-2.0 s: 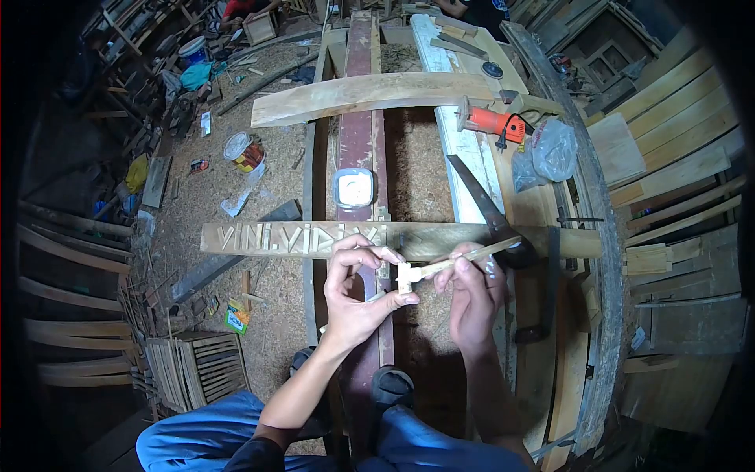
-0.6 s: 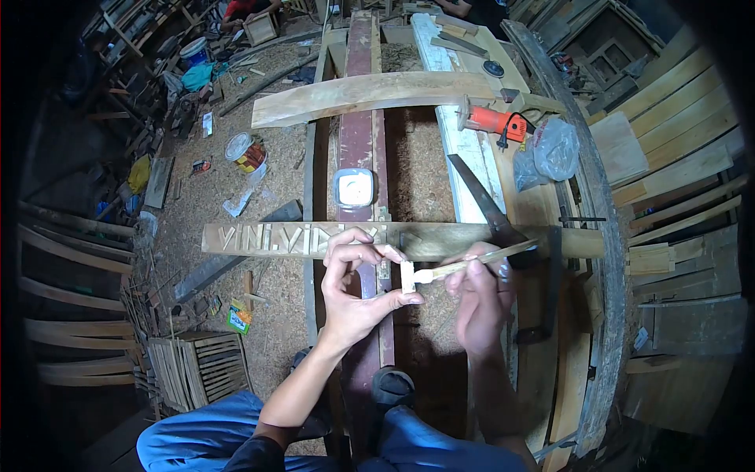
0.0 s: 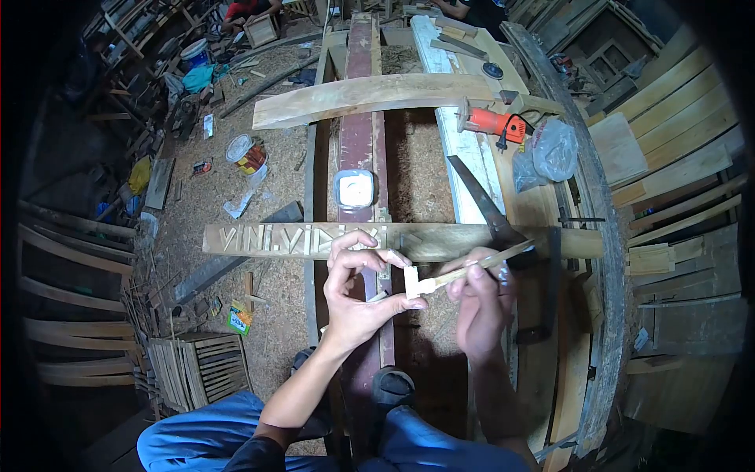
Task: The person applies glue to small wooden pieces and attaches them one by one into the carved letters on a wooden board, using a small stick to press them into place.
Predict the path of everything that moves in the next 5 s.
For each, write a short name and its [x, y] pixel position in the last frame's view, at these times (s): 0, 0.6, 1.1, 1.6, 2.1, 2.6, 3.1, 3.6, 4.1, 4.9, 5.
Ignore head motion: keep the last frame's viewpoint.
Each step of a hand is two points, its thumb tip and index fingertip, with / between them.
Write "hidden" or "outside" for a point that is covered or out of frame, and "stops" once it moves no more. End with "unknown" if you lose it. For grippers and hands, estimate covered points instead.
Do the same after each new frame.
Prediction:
thin wooden glue stick: [474, 267] [473, 271] [482, 275] [487, 269] [484, 275] [486, 280] [480, 280] [482, 287] [477, 284] [507, 266] [504, 265]
small wooden letter piece: [412, 282] [415, 281] [419, 286] [415, 292] [413, 293] [414, 297] [411, 297] [415, 294] [407, 297] [394, 267] [393, 264]
left hand: [421, 300]/[380, 265] [419, 295]/[382, 262] [429, 304]/[391, 268] [424, 317]/[383, 270] [421, 315]/[383, 273] [422, 318]/[386, 275] [421, 321]/[383, 276] [428, 315]/[388, 275] [419, 319]/[386, 291] [402, 278]/[394, 267] [405, 275]/[392, 261]
right hand: [476, 264]/[467, 252] [468, 271]/[459, 260] [482, 271]/[471, 262] [490, 269]/[481, 258] [479, 276]/[474, 267] [480, 281]/[473, 271] [474, 280]/[465, 269] [482, 289]/[472, 278] [472, 287]/[463, 276] [511, 263]/[507, 254] [507, 264]/[503, 254]

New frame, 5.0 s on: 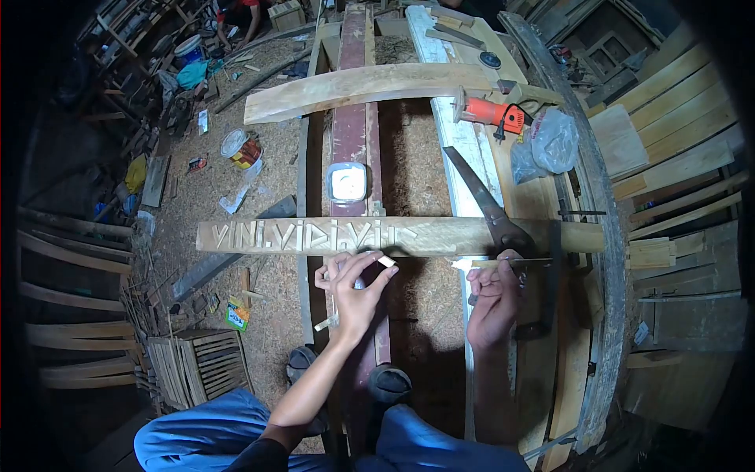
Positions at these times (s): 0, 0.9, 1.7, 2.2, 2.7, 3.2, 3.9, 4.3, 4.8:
thin wooden glue stick: [501, 263] [481, 253] [483, 255] [476, 245] [435, 268] [443, 252] [436, 234] stops
small wooden letter piece: [386, 261] [400, 248] [404, 249] [391, 250] [373, 257] [387, 267] [377, 256] [380, 257] [399, 267]
left hand: [398, 272]/[385, 258] [406, 252]/[394, 249] [409, 252]/[398, 247] [396, 256]/[387, 244] [377, 264]/[367, 251] [394, 274]/[384, 261] [383, 263]/[374, 250] [387, 264]/[377, 250] [404, 276]/[387, 250]
right hand: [505, 261]/[500, 250] [480, 245]/[476, 240] [482, 247]/[477, 240] [471, 240]/[467, 234] [441, 268]/[437, 252] [441, 250]/[447, 241] [439, 229]/[448, 223] [438, 230]/[448, 222] [409, 272]/[414, 258]

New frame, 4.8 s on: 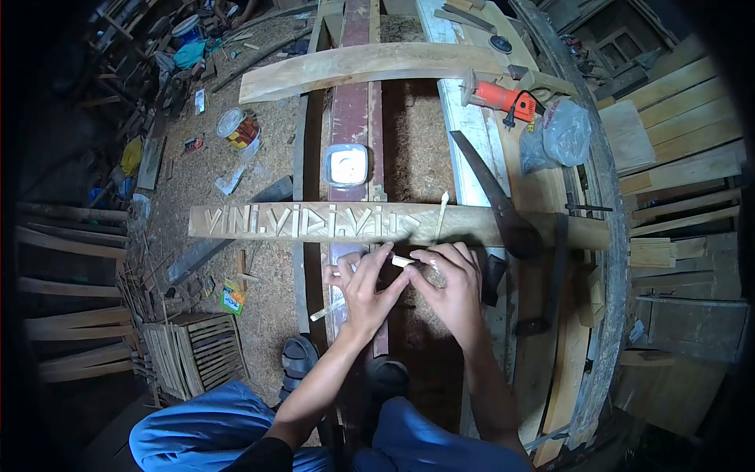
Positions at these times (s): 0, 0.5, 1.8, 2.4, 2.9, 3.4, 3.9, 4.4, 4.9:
small wooden letter piece: [401, 261] [416, 270] [398, 234] stops
left hand: [406, 270]/[389, 242] [411, 285]/[403, 249] [391, 243]/[389, 235] [393, 241]/[390, 237] [391, 243]/[389, 233] [391, 241]/[389, 233] stops
right hand: [413, 267]/[419, 252] [415, 274]/[424, 260] [405, 237]/[407, 228] [407, 236]/[405, 226] [409, 235]/[408, 226] stops

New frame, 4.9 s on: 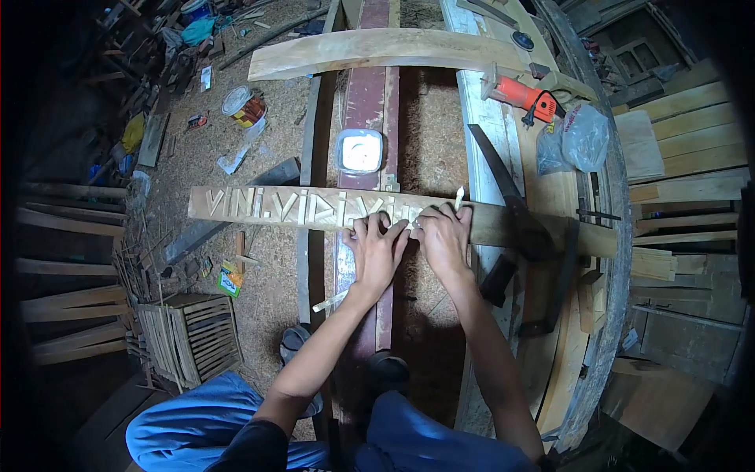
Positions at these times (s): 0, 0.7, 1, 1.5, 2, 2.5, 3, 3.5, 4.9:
right hand: [423, 226]/[421, 226] [420, 234]/[422, 221] [413, 229]/[420, 214] [411, 230]/[417, 218] [412, 229]/[416, 212] [412, 226]/[417, 206] [417, 228]/[421, 202] [425, 239]/[424, 221] [422, 236]/[418, 221]

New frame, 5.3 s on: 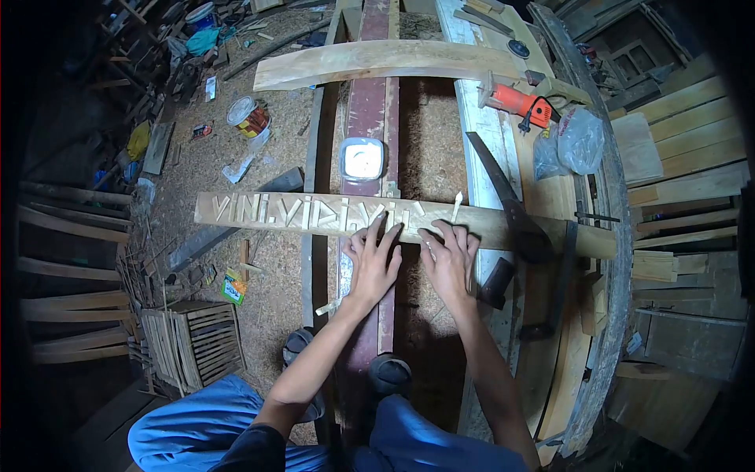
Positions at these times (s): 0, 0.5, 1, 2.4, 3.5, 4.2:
small wooden letter piece: [412, 234] [412, 234] [412, 234] [411, 226] [430, 275] [422, 282]
small wooden letter piece: [419, 209] [419, 209] [419, 209] hidden hidden [389, 292]
left hand: [397, 248]/[398, 224] [398, 251]/[402, 228] [395, 253]/[403, 226] [388, 239]/[395, 218] [419, 278]/[425, 259] [417, 278]/[417, 254]
right hand: [425, 246]/[425, 229] [421, 247]/[419, 230] [423, 240]/[418, 228] [421, 212]/[425, 198] [435, 282]/[446, 261] [419, 292]/[427, 269]

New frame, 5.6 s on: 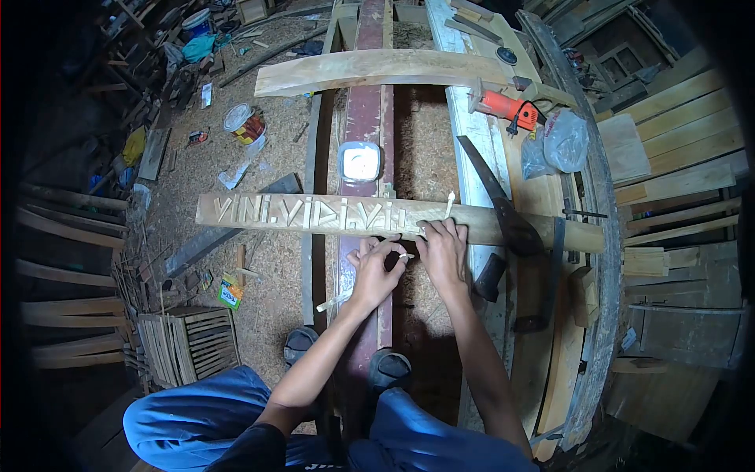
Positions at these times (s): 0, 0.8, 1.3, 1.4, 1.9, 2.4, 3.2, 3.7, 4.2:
thin wooden glue stick: [447, 216] [447, 216] [447, 216] [447, 216] [447, 216] [444, 217] [462, 239] [631, 245] [494, 254]
small wooden letter piece: [406, 256] [411, 259] [406, 251] [408, 251] [410, 250] [411, 230] [429, 229] [491, 236] [374, 260]
left hand: [404, 259]/[403, 251] [410, 260]/[408, 252] [404, 258]/[404, 248] [405, 258]/[405, 244] [408, 256]/[407, 246] [411, 233]/[408, 225] [431, 237]/[423, 229] [491, 292]/[458, 151] [399, 318]/[353, 204]
right hand: [420, 235]/[422, 222] [419, 232]/[419, 227] [416, 238]/[415, 228] [416, 238]/[414, 227] [420, 235]/[419, 225] [443, 218]/[453, 212] [477, 238]/[473, 224] [618, 271]/[666, 192] [474, 274]/[490, 224]

